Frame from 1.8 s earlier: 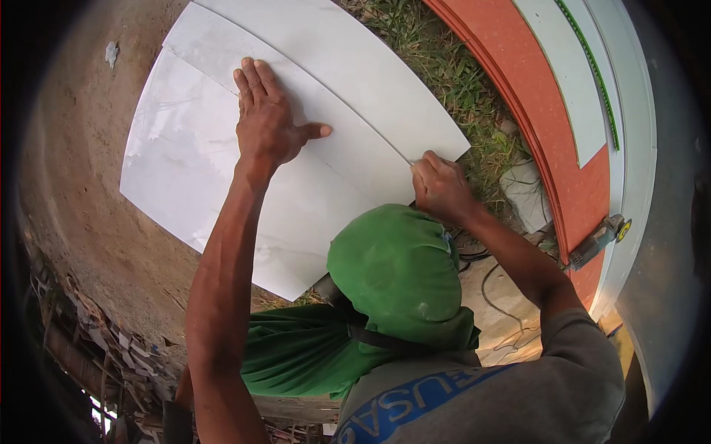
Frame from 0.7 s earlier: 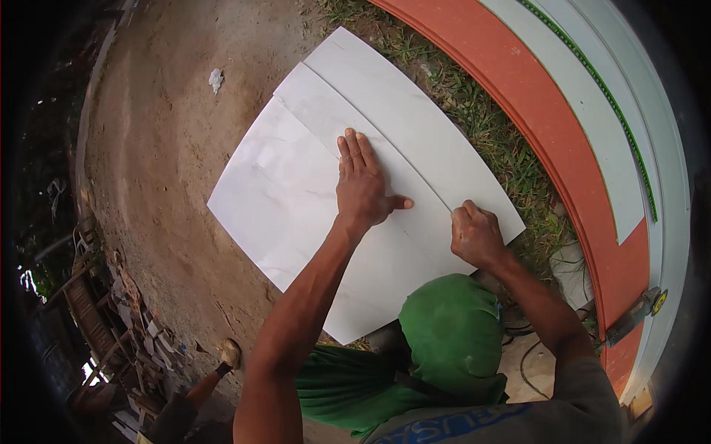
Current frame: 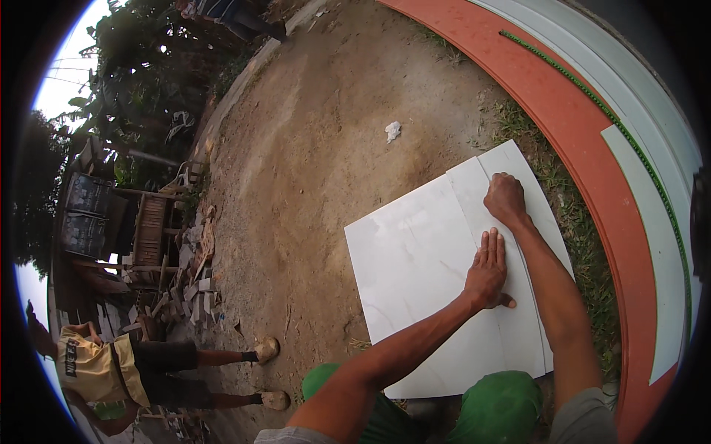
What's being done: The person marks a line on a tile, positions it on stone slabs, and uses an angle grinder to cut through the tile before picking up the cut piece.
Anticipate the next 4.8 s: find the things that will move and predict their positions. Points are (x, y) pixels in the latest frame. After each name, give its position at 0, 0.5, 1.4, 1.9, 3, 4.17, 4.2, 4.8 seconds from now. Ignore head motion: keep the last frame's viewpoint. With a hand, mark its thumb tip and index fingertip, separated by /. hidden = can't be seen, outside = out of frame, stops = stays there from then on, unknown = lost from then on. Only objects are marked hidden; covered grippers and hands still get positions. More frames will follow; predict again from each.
small marking tool: hidden hidden hidden hidden (496, 180) (478, 160) stops
right hand: (494, 190)/(495, 189) (522, 256)/(523, 262) (487, 185)/(488, 184) (500, 233)/(508, 229) (499, 186)/(503, 190) (480, 172)/(483, 168) stops

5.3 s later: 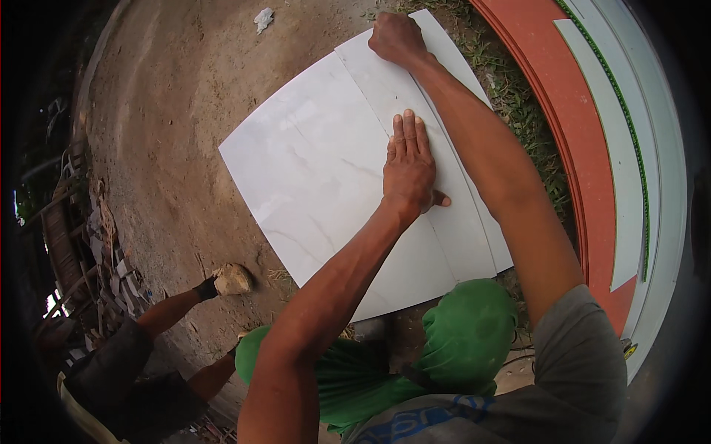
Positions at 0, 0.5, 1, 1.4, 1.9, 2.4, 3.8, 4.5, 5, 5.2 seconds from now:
narrow white tile strip: (422, 144) (417, 150) (424, 157) (431, 169) (438, 183) (421, 180) (356, 211) (369, 224) (415, 218) (441, 219)
small marking tool: (403, 73) (430, 119) (471, 201) (460, 184) hidden hidden hidden hidden hidden hidden
right hand: (378, 31)/(381, 30) (430, 121)/(438, 127) (470, 200)/(471, 199) (463, 189)/(465, 193) (495, 308)/(497, 311) (493, 311)/(494, 314) (403, 230)/(422, 234) (426, 269)/(453, 245) (436, 270)/(472, 232) (460, 298)/(494, 266)

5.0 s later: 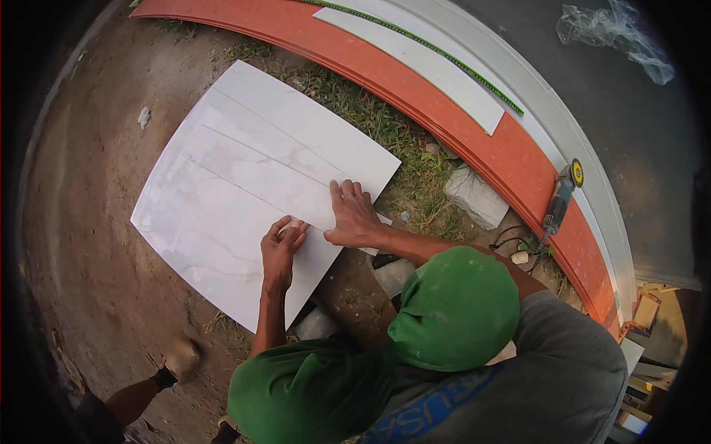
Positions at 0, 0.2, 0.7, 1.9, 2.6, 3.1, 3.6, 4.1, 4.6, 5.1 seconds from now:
large white marble-look tile: (256, 186) (256, 186) (256, 186) (257, 195) (258, 197) (254, 196) (267, 197) (271, 198) (258, 194) (249, 193)
narrow white tile strip: (278, 183) (298, 177) (344, 137) (412, 55) stops
left hand: (295, 221)/(289, 217) (336, 231)/(330, 225) (290, 237)/(290, 230) (227, 303)/(241, 318) (220, 299)/(242, 314) (226, 309)/(245, 321) (204, 320)/(224, 330) (212, 320)/(230, 329) (233, 307)/(249, 313) (210, 283)/(222, 290)
right hand: (330, 230)/(338, 181) (372, 246)/(380, 199) (419, 210)/(428, 159) (414, 155)/(419, 142) (383, 154)/(383, 154) (396, 172)/(392, 173) (396, 154)/(388, 163) (402, 146)/(383, 151) (396, 160)/(400, 154) (351, 122)/(361, 126)

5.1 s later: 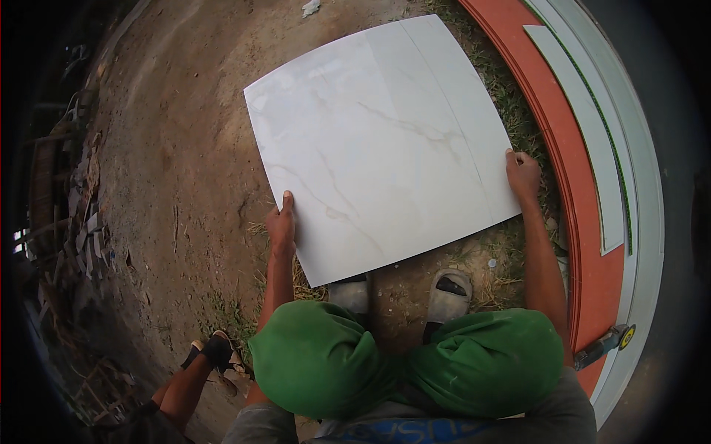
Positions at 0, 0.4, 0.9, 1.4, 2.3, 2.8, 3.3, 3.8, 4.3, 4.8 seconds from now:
large white marble-look tile: (380, 144) (386, 148) (334, 196) (268, 248) (271, 260) (273, 260) (265, 258) (259, 245) (329, 171) (390, 147)
smaller tan stone slab: hidden hidden (451, 163) (451, 163) (420, 186) (376, 192) (383, 189) (383, 189) hidden hidden
left hand: (288, 195)/(294, 208) (284, 192)/(292, 216) (246, 265)/(261, 284) (215, 327)/(229, 337) (221, 337)/(239, 344) (223, 337)/(239, 344) (224, 339)/(240, 345) (212, 333)/(228, 335) (216, 232)/(234, 244) (266, 177)/(275, 202)
right hand: (508, 149)/(511, 158) (511, 151)/(516, 175) (450, 191)/(459, 207) (335, 227)/(352, 228) (450, 165)/(480, 149) (394, 188)/(411, 164) (367, 265)/(369, 265) (367, 260)/(365, 261) (467, 238)/(463, 236) (507, 217)/(502, 216)

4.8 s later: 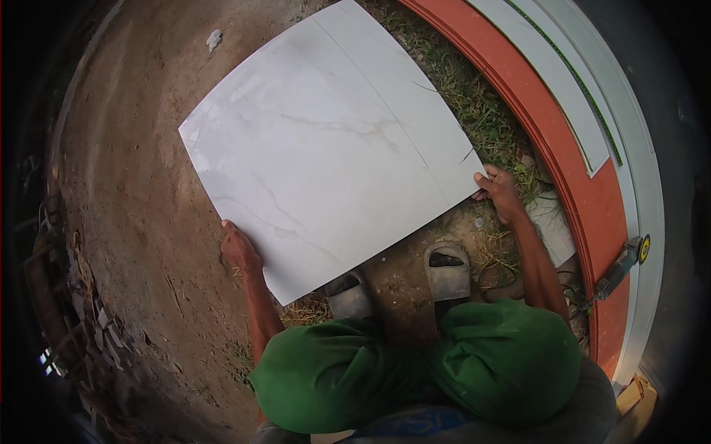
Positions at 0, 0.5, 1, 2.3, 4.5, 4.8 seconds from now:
large white marble-look tile: (331, 144) (329, 142) (333, 137) (318, 136) stops
teal angle grinder with yellow disc: (621, 268) (621, 268) (621, 268) (621, 268) (233, 25) (277, 12)
left hand: (227, 218)/(245, 238) (234, 225)/(247, 249) (238, 222)/(252, 241) (322, 277)/(313, 242) (124, 68)/(203, 37) (162, 31)/(261, 17)
right hand: (476, 172)/(472, 173) (478, 167)/(471, 168) (483, 158)/(478, 163) (567, 283)/(556, 275) (200, 150)/(215, 132) (243, 134)/(255, 121)

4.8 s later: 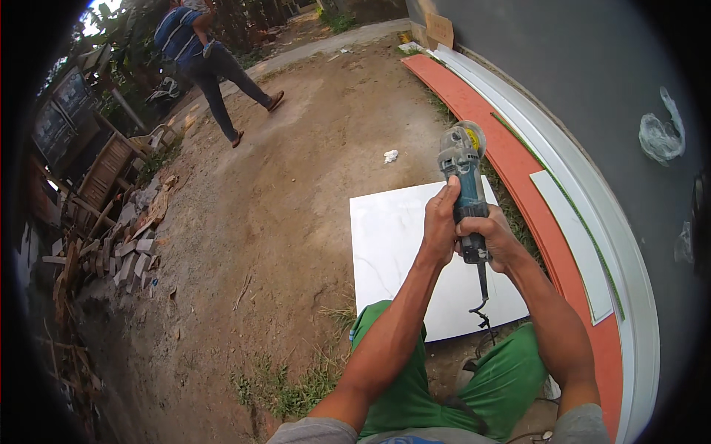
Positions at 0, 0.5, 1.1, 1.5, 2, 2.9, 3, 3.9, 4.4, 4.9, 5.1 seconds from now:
teal angle grinder with yellow disc: (467, 186) (499, 196) (503, 201) (504, 202) (510, 205) (512, 204) (513, 205) (514, 211) (515, 202) (503, 205) (499, 205)
left hand: (450, 177)/(471, 194) (488, 187)/(507, 198) (494, 188)/(513, 200) (493, 188)/(515, 203) (498, 190)/(520, 205) (502, 194)/(521, 206) (504, 195)/(524, 206) (504, 197)/(527, 211) (492, 207)/(494, 211) outside (458, 442)/(482, 432)
right hand: (462, 226)/(459, 225) (498, 234)/(496, 232) (499, 232)/(496, 228) (502, 231)/(500, 231) (506, 236)/(504, 236) (513, 238)/(509, 236) (514, 238)/(510, 235) (516, 244)/(515, 244) (518, 235)/(519, 239) (501, 236)/(507, 240) (490, 235)/(495, 239)

